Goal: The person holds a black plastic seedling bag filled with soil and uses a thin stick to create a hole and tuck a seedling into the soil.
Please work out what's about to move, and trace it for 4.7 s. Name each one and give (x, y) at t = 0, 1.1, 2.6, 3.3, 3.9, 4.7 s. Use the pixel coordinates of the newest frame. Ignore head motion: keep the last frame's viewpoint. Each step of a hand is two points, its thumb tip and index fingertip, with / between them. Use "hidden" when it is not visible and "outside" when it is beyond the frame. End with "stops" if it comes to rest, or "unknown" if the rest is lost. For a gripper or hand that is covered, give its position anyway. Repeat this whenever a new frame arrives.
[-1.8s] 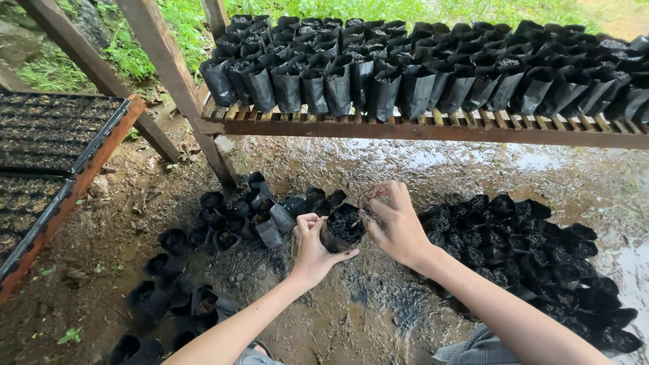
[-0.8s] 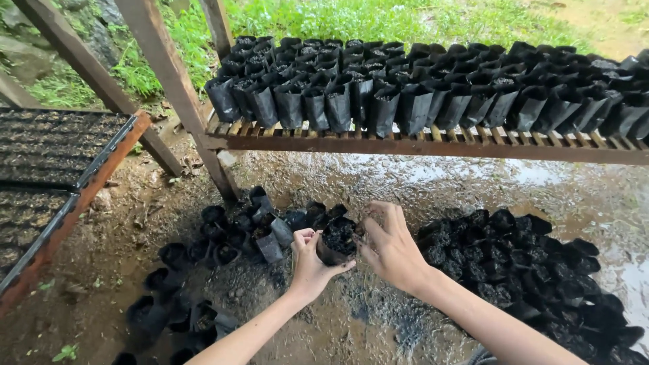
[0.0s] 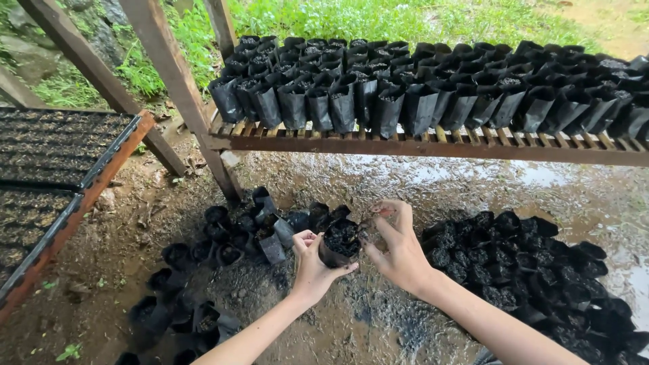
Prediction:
right hand: (370, 241)/(381, 243) (368, 228)/(367, 233) (376, 230)/(376, 230) (378, 230)/(378, 230) (373, 236)/(374, 230) (389, 219)/(391, 219)

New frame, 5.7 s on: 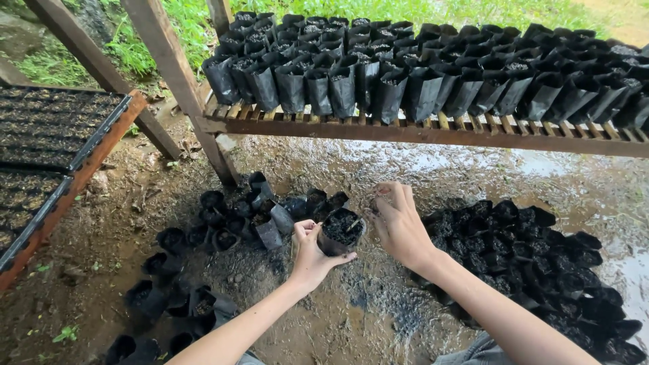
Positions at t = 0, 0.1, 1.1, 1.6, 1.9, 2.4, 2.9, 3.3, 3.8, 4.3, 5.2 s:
black plastic seedling bag filled with soil: (342, 232) (341, 232) (341, 230) (338, 231) (340, 231) (339, 226) (349, 233) (356, 240) (356, 241) (341, 227) (337, 229)
thin wooden stick: (362, 218) (362, 218) (362, 214) (356, 222) (359, 226) (377, 206) (374, 215) (379, 211) (368, 220) (376, 205) (369, 213)
left hand: (354, 261)/(329, 235) (354, 260)/(328, 233) (351, 259)/(327, 235) (354, 259)/(328, 233) (354, 258)/(328, 239) (354, 254)/(326, 227) (362, 265)/(339, 235) (365, 274)/(344, 239) (367, 274)/(343, 242) (357, 257)/(331, 235) (351, 255)/(324, 240)
right hand: (380, 221)/(380, 218) (379, 220)/(381, 219) (381, 214)/(382, 199) (358, 228)/(370, 221) (365, 227)/(374, 225) (394, 196)/(400, 202) (386, 201)/(383, 199) (392, 197)/(399, 202) (373, 211)/(382, 217) (396, 198)/(403, 204) (372, 209)/(382, 218)

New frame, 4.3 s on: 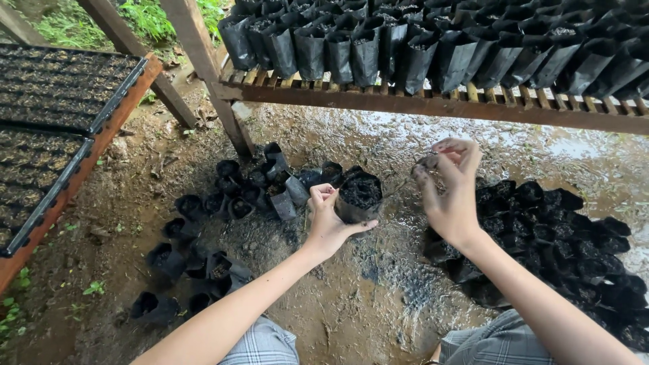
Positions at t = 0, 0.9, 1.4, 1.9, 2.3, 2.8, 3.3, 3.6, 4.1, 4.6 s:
black plastic seedling bag filled with soil: (359, 198) (355, 199) (364, 181) (358, 191) (365, 194) (364, 196) (364, 198) stops
thin wooden stick: (398, 175) (389, 183) (402, 166) (392, 175) (395, 174) (382, 180) (386, 177) (383, 183) (386, 186) (390, 184)
left hand: (374, 228)/(348, 206) (368, 226)/(341, 210) (385, 209)/(345, 177) (378, 216)/(342, 188) (383, 222)/(349, 191) (381, 225)/(349, 195) (381, 225)/(350, 198) (381, 224)/(351, 197) (384, 227)/(353, 195) (385, 228)/(356, 197)
right hand: (420, 169)/(427, 175) (393, 180)/(403, 190) (408, 157)/(415, 171) (400, 174)/(410, 179) (411, 169)/(418, 167) (406, 171)/(407, 168) (414, 168)/(415, 168) (408, 173)/(408, 170) (413, 178)/(416, 178) (398, 185)/(407, 185)

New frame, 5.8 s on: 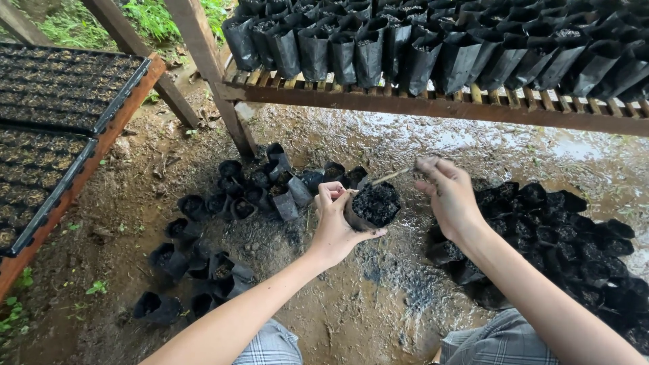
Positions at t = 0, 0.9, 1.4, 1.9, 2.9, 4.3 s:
thin wooden stick: (391, 175) (388, 189) (387, 193) (388, 196) (387, 187) (380, 192)
right hand: (420, 162)/(415, 165) (408, 172)/(407, 175) (400, 181)/(408, 185) (388, 198)/(394, 199) (397, 186)/(405, 194) (391, 197)/(398, 192)

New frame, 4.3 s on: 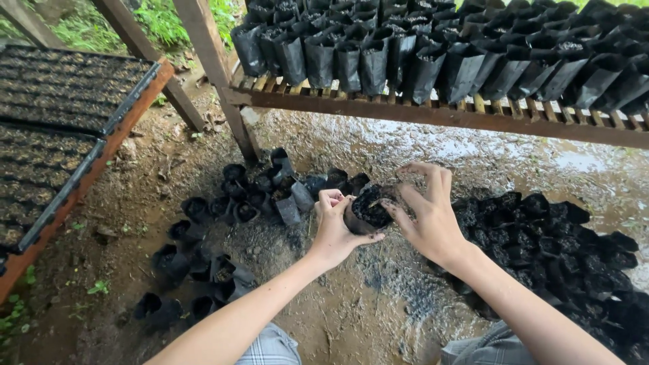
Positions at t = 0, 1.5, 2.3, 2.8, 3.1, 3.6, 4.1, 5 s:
black plastic seedling bag filled with soil: (370, 211) (371, 212) (370, 212) (367, 213) (369, 213) (366, 233) (372, 240) (362, 231)
thin wooden stick: (383, 199) (387, 199) (385, 201) (384, 201) (387, 197) (387, 213) (388, 232) (377, 215)
left hand: (382, 238)/(358, 208) (384, 241)/(362, 208) (384, 241)/(360, 207) (381, 242)/(359, 211) (381, 241)/(359, 211) (385, 264)/(357, 237) (391, 273)/(361, 239) (378, 262)/(349, 231)
right hand: (395, 203)/(402, 199) (400, 205)/(404, 202) (394, 205)/(399, 200) (392, 206)/(397, 202) (394, 206)/(399, 202) (382, 216)/(393, 217) (397, 231)/(406, 231) (390, 217)/(390, 215)

